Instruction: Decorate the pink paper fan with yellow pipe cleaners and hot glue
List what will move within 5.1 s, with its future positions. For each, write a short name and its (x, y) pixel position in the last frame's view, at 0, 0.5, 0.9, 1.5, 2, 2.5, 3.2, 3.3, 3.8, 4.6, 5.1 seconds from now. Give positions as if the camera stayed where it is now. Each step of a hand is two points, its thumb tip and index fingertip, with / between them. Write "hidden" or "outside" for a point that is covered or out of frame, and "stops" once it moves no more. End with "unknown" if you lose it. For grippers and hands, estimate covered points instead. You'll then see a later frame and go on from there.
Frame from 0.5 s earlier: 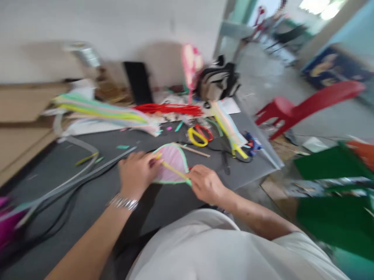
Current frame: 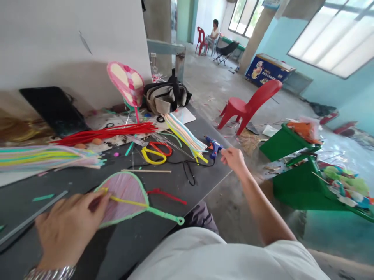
blue hot glue gun: (213, 147) (213, 139) (185, 136) (146, 156) (126, 182) (122, 184) (123, 186) (122, 184) (124, 186) stops
yellow pipe cleaner: (134, 192) (135, 187) (133, 189) (119, 169) (100, 168) (95, 168) (92, 168) (93, 169) (96, 169) stops
right hand: (224, 147)/(224, 153) (212, 141)/(219, 144) (183, 147)/(185, 144) (144, 171)/(147, 170) (127, 193)/(130, 189) (124, 194)/(127, 189) (125, 196)/(132, 193) (125, 194)/(132, 191) (126, 197)/(135, 193) stops

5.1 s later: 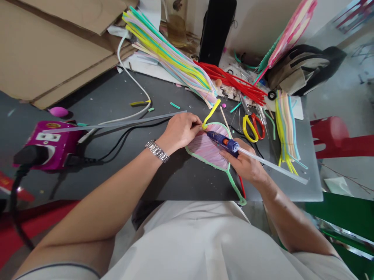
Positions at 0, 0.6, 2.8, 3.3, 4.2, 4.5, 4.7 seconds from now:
blue hot glue gun: (224, 142) (224, 142) (333, 158) (337, 157) (345, 162) (343, 158) (365, 170)
yellow pipe cleaner: (212, 113) (214, 118) (217, 149) stops
left hand: (201, 126)/(201, 130) (201, 128)/(202, 130) (204, 128)/(205, 130) (206, 136)/(207, 137) (202, 140)/(210, 137) stops
right hand: (221, 151)/(225, 153) (221, 152)/(221, 149) (310, 158)/(303, 158) (312, 158)/(307, 157) (318, 163)/(314, 163) (323, 161)/(315, 160) (342, 167)/(326, 163)

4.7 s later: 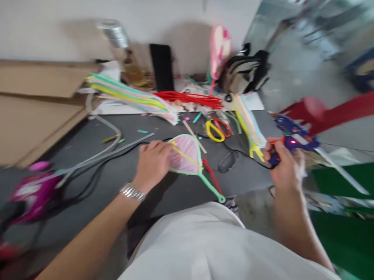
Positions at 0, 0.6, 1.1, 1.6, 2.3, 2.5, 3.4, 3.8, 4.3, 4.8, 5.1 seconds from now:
blue hot glue gun: (292, 138) (281, 151) (272, 146) stops
yellow pipe cleaner: (186, 156) (185, 160) (186, 157) (179, 153) (176, 150) stops
left hand: (167, 155)/(175, 149) (168, 156)/(183, 142) (164, 153)/(173, 148) (166, 156)/(174, 148) (169, 155)/(175, 151) (168, 156)/(176, 150) (167, 156)/(175, 148) (170, 158)/(178, 152) stops
right hand: (274, 141)/(269, 142) (282, 144)/(281, 151) (281, 146)/(281, 149) (182, 155)/(183, 157) (181, 153)/(181, 157) (184, 154)/(182, 157) (184, 151)/(182, 155) stops

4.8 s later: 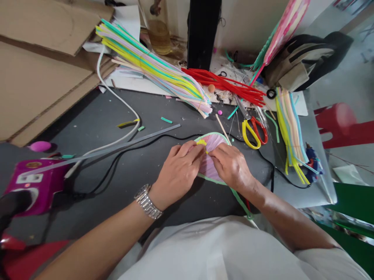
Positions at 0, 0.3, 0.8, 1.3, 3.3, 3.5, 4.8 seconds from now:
blue hot glue gun: (312, 163) (312, 163) (312, 163) (312, 163) hidden hidden (231, 157)
yellow pipe cleaner: (206, 151) (206, 150) (207, 151) (209, 153) (224, 166) (222, 165) (203, 123)
left hand: (203, 161)/(206, 154) (204, 162)/(207, 156) (203, 161)/(207, 154) (201, 161)/(207, 153) (195, 170)/(203, 162) (204, 167)/(211, 160) (204, 142)/(204, 144)
right hand: (214, 156)/(209, 159) (215, 155)/(211, 158) (216, 159)/(209, 161) (220, 161)/(211, 159) unknown

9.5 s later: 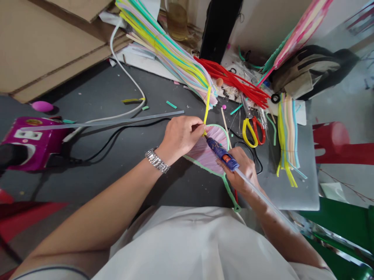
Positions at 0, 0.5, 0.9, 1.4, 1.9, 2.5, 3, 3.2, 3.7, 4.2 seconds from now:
blue hot glue gun: (223, 154) (222, 154) (223, 153) (222, 151) (222, 153) (221, 155) (220, 155) (260, 152) (331, 186) hidden
yellow pipe cleaner: (207, 107) (208, 106) (207, 107) (207, 107) (207, 106) (208, 107) (207, 106) (208, 109) (222, 139) (218, 140)
left hand: (203, 127)/(202, 136) (204, 126)/(202, 136) (204, 127)/(202, 135) (203, 126)/(202, 136) (203, 126)/(203, 135) (203, 126)/(204, 135) (203, 127)/(204, 135) (203, 128)/(203, 134) (199, 138)/(205, 135) (198, 143)/(209, 138)
right hand: (222, 158)/(226, 163) (223, 158)/(225, 161) (225, 158)/(226, 162) (226, 157)/(225, 160) (226, 157)/(225, 161) (224, 159)/(225, 163) (223, 159)/(226, 164) (246, 159)/(245, 160) (323, 180)/(311, 181) unknown

